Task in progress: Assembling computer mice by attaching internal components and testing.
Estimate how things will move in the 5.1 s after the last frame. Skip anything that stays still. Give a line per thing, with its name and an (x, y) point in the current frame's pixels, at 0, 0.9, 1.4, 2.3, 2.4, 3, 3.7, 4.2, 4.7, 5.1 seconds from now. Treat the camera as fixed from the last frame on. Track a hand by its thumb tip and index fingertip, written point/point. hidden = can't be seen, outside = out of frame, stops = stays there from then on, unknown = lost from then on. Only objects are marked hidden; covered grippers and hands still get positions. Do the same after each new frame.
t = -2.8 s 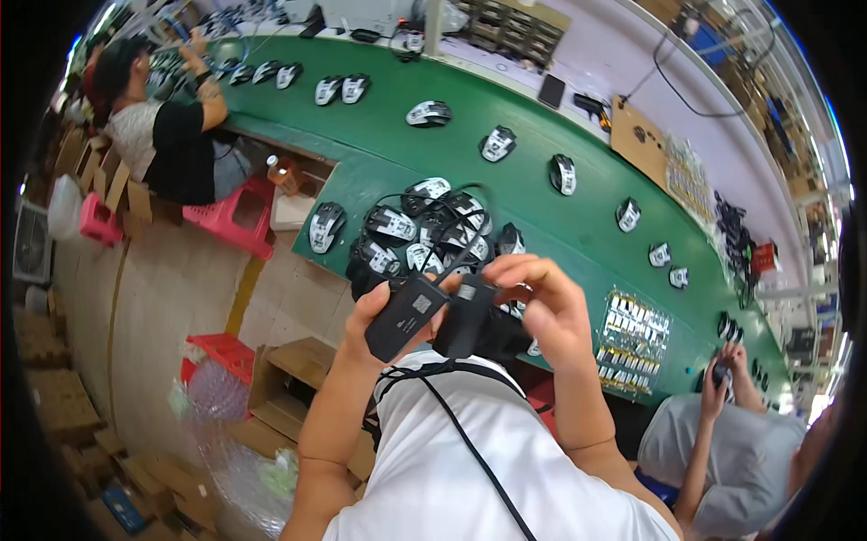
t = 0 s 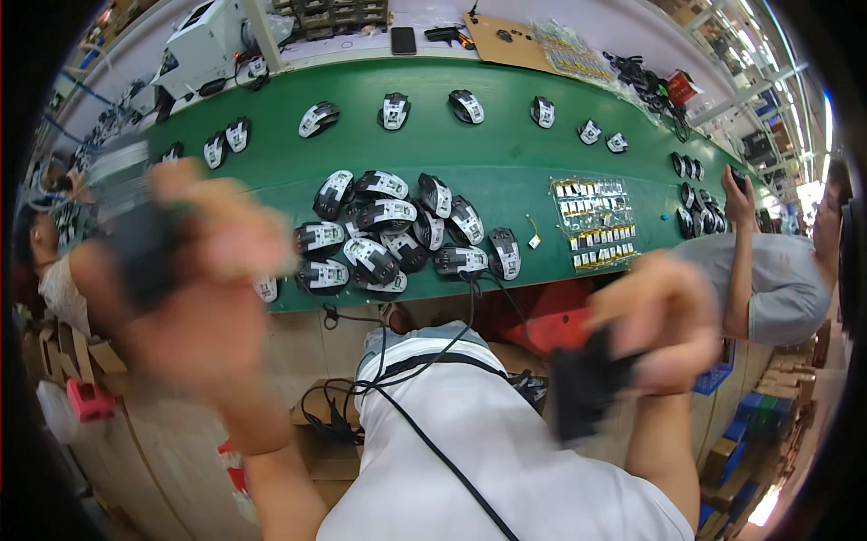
left hand: (83, 268)/(191, 150) (407, 435)/(424, 401) (411, 395)/(457, 412) (343, 360)/(339, 331) (388, 401)/(378, 348) (362, 494)/(384, 475) (456, 258)/(432, 184) (91, 455)/(85, 436) outside/(165, 539) (301, 334)/(290, 305)
right hand: (643, 392)/(622, 323) (474, 468)/(455, 463) (467, 422)/(423, 356) (610, 299)/(606, 230) (616, 290)/(597, 223) (581, 230)/(405, 58) unknown

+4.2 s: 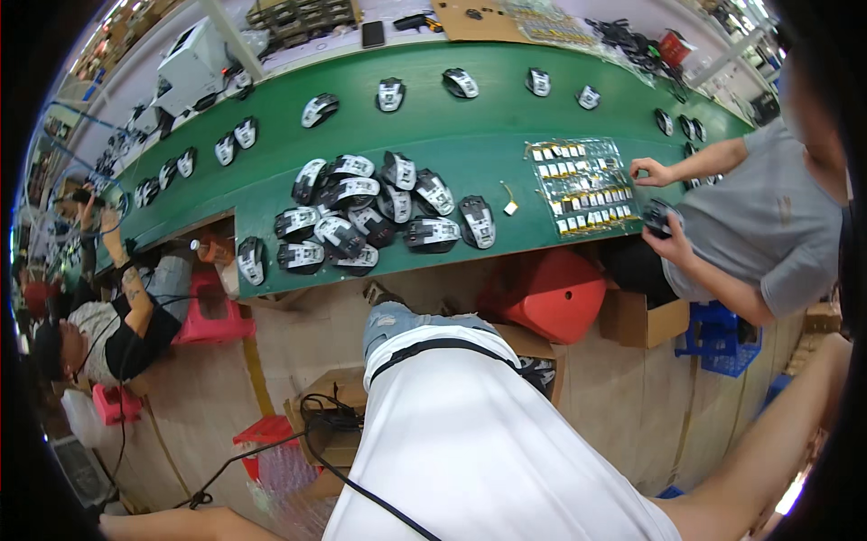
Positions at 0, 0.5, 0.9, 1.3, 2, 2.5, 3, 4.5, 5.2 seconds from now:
left hand: (93, 412)/(92, 398) (157, 508)/(159, 503) (268, 300)/(262, 276) (448, 295)/(438, 252) (463, 270)/(459, 249) (450, 231)/(444, 196) (495, 241)/(513, 186) (589, 240)/(578, 250) (543, 245)/(530, 259)

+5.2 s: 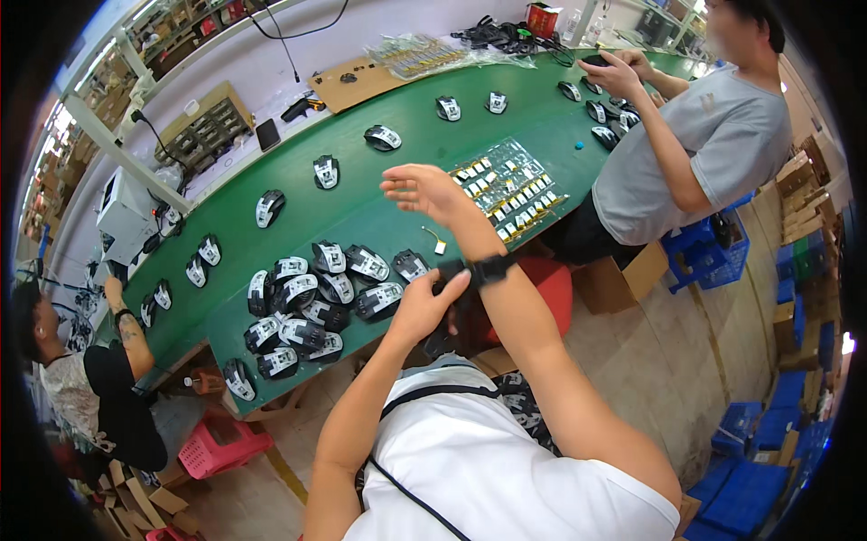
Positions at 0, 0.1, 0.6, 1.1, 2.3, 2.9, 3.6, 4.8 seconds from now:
left hand: (464, 274)/(461, 290) (404, 262)/(415, 271) (349, 272)/(337, 258) (344, 304)/(345, 303) (230, 200)/(248, 194) (305, 176)/(308, 174) (318, 264)/(324, 261) (298, 128)/(321, 111)
right hand: (402, 164)/(396, 161) (420, 190)/(406, 189) (411, 283)/(400, 288) (392, 303)/(389, 318) (324, 338)/(334, 348) (365, 312)/(364, 338) (426, 238)/(404, 247) (381, 262)/(350, 262)

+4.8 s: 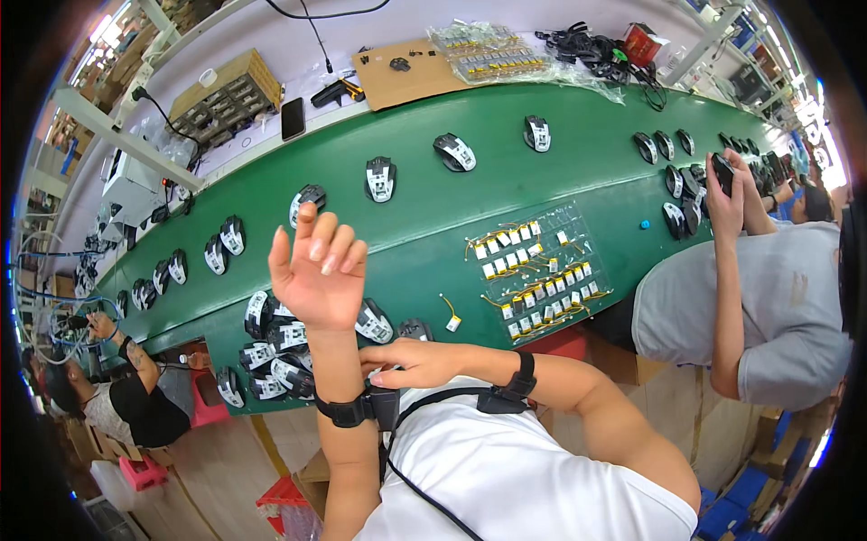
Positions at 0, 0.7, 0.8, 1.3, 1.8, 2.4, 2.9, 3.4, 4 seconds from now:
black and white computer mouse: (454, 151) (454, 151) (454, 151) (409, 205) (350, 316) (361, 323) (405, 359) (410, 362) (400, 351)
small silver battery with wires: (452, 323) (452, 323) (452, 323) (452, 323) (450, 326) (435, 331) (478, 339) (473, 339) (478, 332)
left hand: (282, 233)/(312, 213) (298, 341)/(304, 337) (285, 346)/(291, 343) (340, 295)/(344, 282) (344, 311)/(357, 291) (375, 334)/(376, 294) (433, 393)/(431, 321) (437, 395)/(434, 323) (423, 386)/(426, 317)
right hand: (375, 381)/(346, 363) (470, 161)/(482, 145) (467, 156)/(484, 135) (418, 220)/(421, 195) (447, 310)/(450, 293) (430, 302)/(427, 282) (444, 316)/(439, 302) (444, 319)/(444, 306) (450, 313)/(440, 308)

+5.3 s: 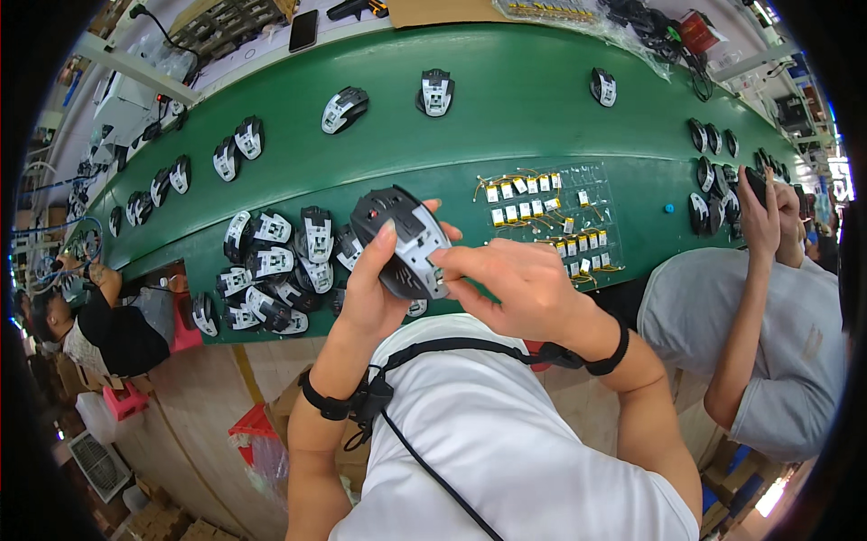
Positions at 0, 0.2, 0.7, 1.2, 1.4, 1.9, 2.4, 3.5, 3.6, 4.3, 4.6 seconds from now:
black and white computer mouse: (405, 243) (405, 244) (408, 247) (397, 246) (408, 249) (402, 248) (401, 254) (409, 258) (409, 258) (398, 256) (389, 266)
small silver battery with wires: hidden hidden hidden hidden hidden hidden hidden hidden hidden (491, 308) (452, 326)
left hand: (382, 226)/(436, 204) (376, 216)/(433, 203) (373, 214)/(438, 213) (364, 212)/(427, 213) (377, 213)/(435, 217) (377, 211)/(430, 219) (376, 219)/(429, 225) (388, 223)/(424, 235) (390, 223)/(428, 236) (359, 242)/(424, 205) (377, 292)/(415, 204)
right hand: (461, 273)/(446, 254) (464, 271)/(435, 245) (452, 292)/(414, 260) (458, 283)/(434, 270) (459, 277)/(438, 260) (448, 270)/(430, 262) (444, 277)/(418, 262) (431, 308)/(451, 304) (431, 307)/(452, 304) (450, 304)/(463, 268) (441, 292)/(428, 295)

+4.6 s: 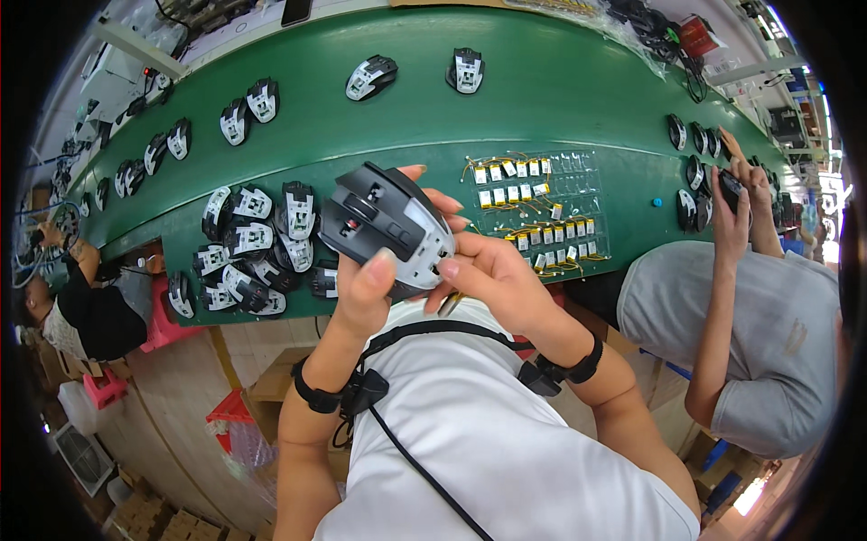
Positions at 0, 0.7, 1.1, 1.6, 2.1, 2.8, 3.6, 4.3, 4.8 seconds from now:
black and white computer mouse: (389, 230) (389, 231) (385, 220) (376, 211) (366, 211) (362, 217) (382, 221) (355, 202) (358, 196)
small silver battery with wires: (450, 303) (446, 308) (497, 211) (426, 244) (433, 241) (410, 241) (417, 246) (388, 206) (380, 205)
left hand: (377, 252)/(417, 169) (403, 264)/(415, 178) (346, 209)/(412, 171) (342, 202)/(404, 166) (342, 218)/(387, 158) (332, 232)/(383, 161) (345, 203)/(410, 177) (311, 181)/(372, 162) (323, 169)/(377, 168)
right hand: (441, 264)/(424, 268) (441, 262)/(417, 255) (476, 226)/(466, 200) (425, 253)/(437, 241) (420, 257)/(432, 231) (421, 248)/(429, 238) (440, 263)/(442, 252) (413, 257)/(396, 218) (419, 244)/(380, 211)

